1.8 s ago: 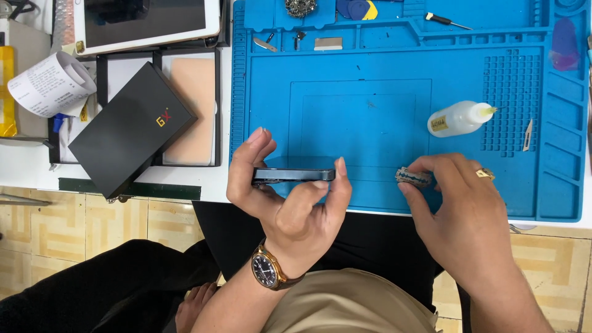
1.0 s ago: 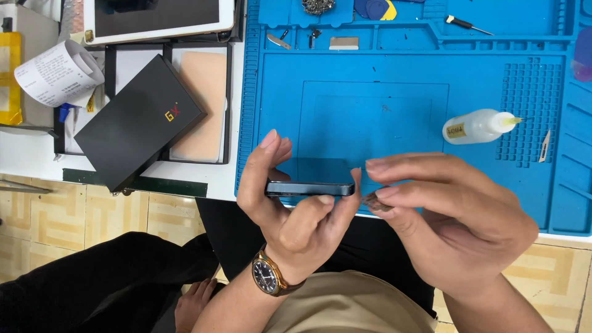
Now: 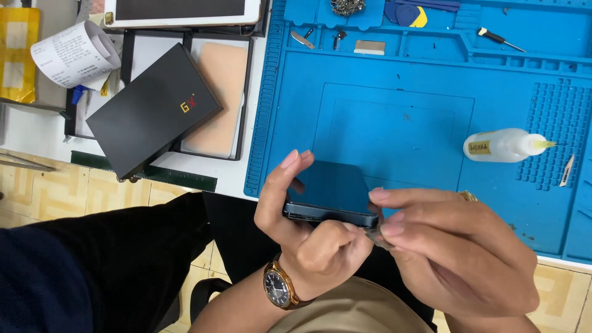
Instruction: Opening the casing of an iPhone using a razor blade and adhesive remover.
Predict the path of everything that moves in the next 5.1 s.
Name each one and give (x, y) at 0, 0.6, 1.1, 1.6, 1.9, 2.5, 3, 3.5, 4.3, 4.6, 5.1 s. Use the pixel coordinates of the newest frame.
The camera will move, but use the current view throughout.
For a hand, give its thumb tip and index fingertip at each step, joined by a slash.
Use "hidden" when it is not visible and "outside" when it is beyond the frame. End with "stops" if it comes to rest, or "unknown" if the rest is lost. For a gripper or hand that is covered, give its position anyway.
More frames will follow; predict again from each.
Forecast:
dark blue iPhone: (331, 192) (324, 197) (290, 191) (246, 207) (226, 210) (223, 213) (230, 210) (331, 219) stops
metal razor blade: (380, 238) (377, 240) (326, 224) (276, 240) (262, 237) (252, 237) (260, 235) (387, 257) (385, 266) (383, 282) (384, 270)
left hand: (343, 210)/(343, 235) (342, 209)/(343, 236) (305, 226)/(284, 227) (246, 250)/(230, 243) (227, 252)/(216, 240) (222, 251)/(211, 240) (237, 242)/(220, 241) (339, 245)/(337, 234) (336, 237)/(344, 263) (347, 237)/(347, 262) (339, 243)/(344, 264)
right hand: (383, 240)/(385, 224) (379, 247)/(379, 233) (324, 224)/(335, 220) (277, 237)/(281, 236) (269, 227)/(268, 228) (256, 237)/(260, 225) (263, 236)/(267, 227) (385, 259)/(391, 247) (385, 274)/(383, 261) (381, 276)/(383, 269) (387, 287)/(384, 264)

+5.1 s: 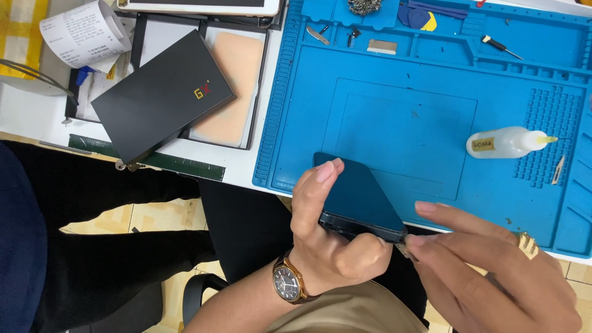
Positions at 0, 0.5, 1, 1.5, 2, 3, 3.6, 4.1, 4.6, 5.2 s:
dark blue iPhone: (359, 199) (341, 192) (339, 186) (336, 172) (393, 181) (375, 193) (369, 191) (365, 185) stops
metal razor blade: (405, 249) (394, 244) (398, 227) (401, 214) (404, 202) (382, 212) (381, 210) (362, 195) (365, 194) (361, 192)
left hand: (363, 223)/(369, 242) (355, 215)/(342, 241) (339, 209)/(336, 222) (389, 174)/(341, 180) (336, 208)/(324, 177) (331, 213)/(320, 191) (349, 198)/(328, 187) (344, 188)/(329, 180) (343, 186)/(327, 177) (347, 196)/(331, 184)
right hand: (407, 267)/(408, 242) (389, 248)/(393, 232) (371, 200)/(367, 199) (360, 191)/(355, 181) (409, 200)/(408, 199) (385, 208)/(387, 210) (378, 213)/(381, 199) (366, 197)/(367, 187) (377, 211)/(365, 192) (363, 201)/(367, 184)

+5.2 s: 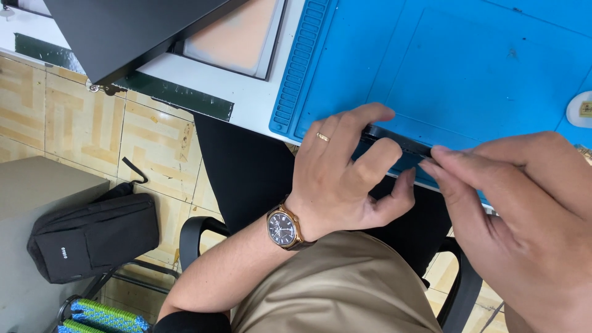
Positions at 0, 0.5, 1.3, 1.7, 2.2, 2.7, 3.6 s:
dark blue iPhone: (438, 153) (436, 157) (432, 164) (433, 166) (434, 166) (436, 166) (444, 168)
metal razor blade: (427, 161) (416, 167) (459, 195) (464, 204) (458, 203) (467, 192) (471, 196)
left hand: (405, 163)/(394, 146) (395, 158)/(391, 150) (396, 171)/(407, 169) (389, 168)/(400, 172) (430, 175)/(437, 182) (417, 171)/(434, 180) (430, 168)/(441, 179)
right hand: (428, 173)/(440, 151) (426, 169)/(435, 161) (466, 216)/(468, 181) (470, 233)/(473, 189) (472, 242)/(472, 202) (466, 211)/(482, 182) (480, 217)/(487, 183)

